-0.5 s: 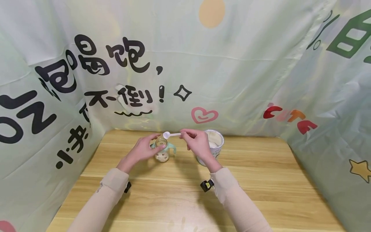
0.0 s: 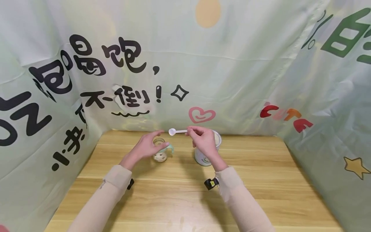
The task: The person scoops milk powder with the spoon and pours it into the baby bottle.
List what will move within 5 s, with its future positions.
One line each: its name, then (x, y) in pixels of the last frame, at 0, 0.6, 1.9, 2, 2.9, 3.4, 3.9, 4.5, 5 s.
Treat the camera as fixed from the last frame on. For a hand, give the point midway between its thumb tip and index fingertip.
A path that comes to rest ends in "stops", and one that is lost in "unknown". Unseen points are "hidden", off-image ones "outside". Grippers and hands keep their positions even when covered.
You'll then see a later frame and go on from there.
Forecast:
small white plastic measuring spoon: (179, 131) (193, 129) (215, 132) (216, 133) (217, 138) (214, 139) (211, 139) (210, 141) (210, 142)
left hand: (169, 137) (176, 135) (197, 137) (198, 137) (207, 139) stops
right hand: (190, 129) (205, 127) (228, 131) (229, 131) (229, 136) (222, 135) (216, 136) (214, 140) (214, 140)

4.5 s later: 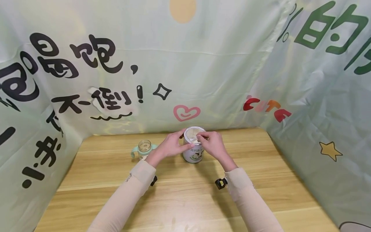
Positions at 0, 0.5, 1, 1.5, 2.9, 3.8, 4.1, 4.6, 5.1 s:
small white plastic measuring spoon: (196, 139) (196, 139) (197, 139) (198, 138) (199, 133) (194, 128) (187, 129) (174, 131) (163, 133)
left hand: (194, 137) (193, 137) (194, 137) (193, 137) (192, 136) (183, 133) (174, 133) (160, 136) (149, 141)
right hand: (200, 137) (200, 137) (201, 136) (203, 135) (212, 128) (208, 124) (200, 124) (186, 126) (174, 129)

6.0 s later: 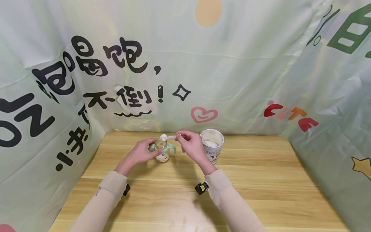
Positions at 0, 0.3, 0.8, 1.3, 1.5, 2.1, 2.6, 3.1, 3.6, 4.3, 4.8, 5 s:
small white plastic measuring spoon: (169, 137) (169, 138) (169, 139) (167, 140) (167, 140) (169, 139) (174, 135) (184, 133) (177, 135) (169, 138) stops
right hand: (178, 135) (178, 137) (178, 139) (177, 140) (178, 140) (178, 137) (185, 134) (195, 131) (189, 134) (180, 139) stops

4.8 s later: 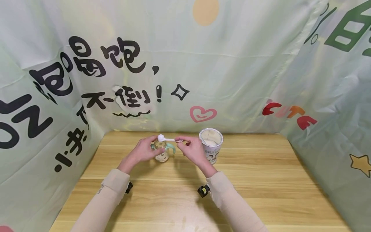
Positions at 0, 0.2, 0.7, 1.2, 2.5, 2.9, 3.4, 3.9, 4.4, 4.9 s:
small white plastic measuring spoon: (167, 139) (168, 139) (174, 135) (185, 131) (215, 131) (217, 135) (216, 137) (214, 136) (211, 137) (211, 139)
left hand: (165, 144) (165, 144) (167, 143) (172, 139) (194, 136) (200, 138) (204, 139) unknown
right hand: (179, 142) (180, 141) (185, 136) (198, 132) (228, 132) (230, 135) (227, 136) (220, 132) (216, 134) (216, 138)

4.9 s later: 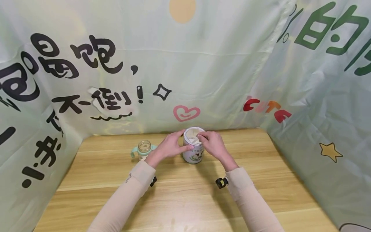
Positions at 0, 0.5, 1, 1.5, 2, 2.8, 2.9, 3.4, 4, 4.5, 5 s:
small white plastic measuring spoon: (196, 139) (196, 140) (197, 139) (195, 139) (199, 137) (199, 136) (199, 136) (199, 135) (200, 130) (196, 127) (183, 127)
right hand: (201, 137) (201, 137) (202, 137) (199, 137) (205, 132) (209, 130) (209, 130) (211, 130) (213, 126) (209, 123) (196, 123)

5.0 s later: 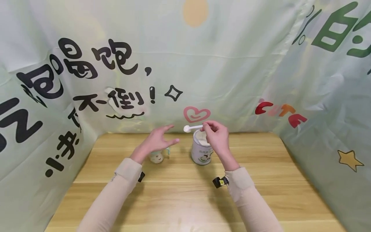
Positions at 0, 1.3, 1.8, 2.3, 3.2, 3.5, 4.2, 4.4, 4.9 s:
small white plastic measuring spoon: (193, 128) (166, 134) (165, 136) (164, 137) (161, 141) stops
left hand: (179, 133) (159, 143) (158, 146) stops
right hand: (206, 124) (176, 131) (174, 133) (173, 134) (170, 138) (170, 139) stops

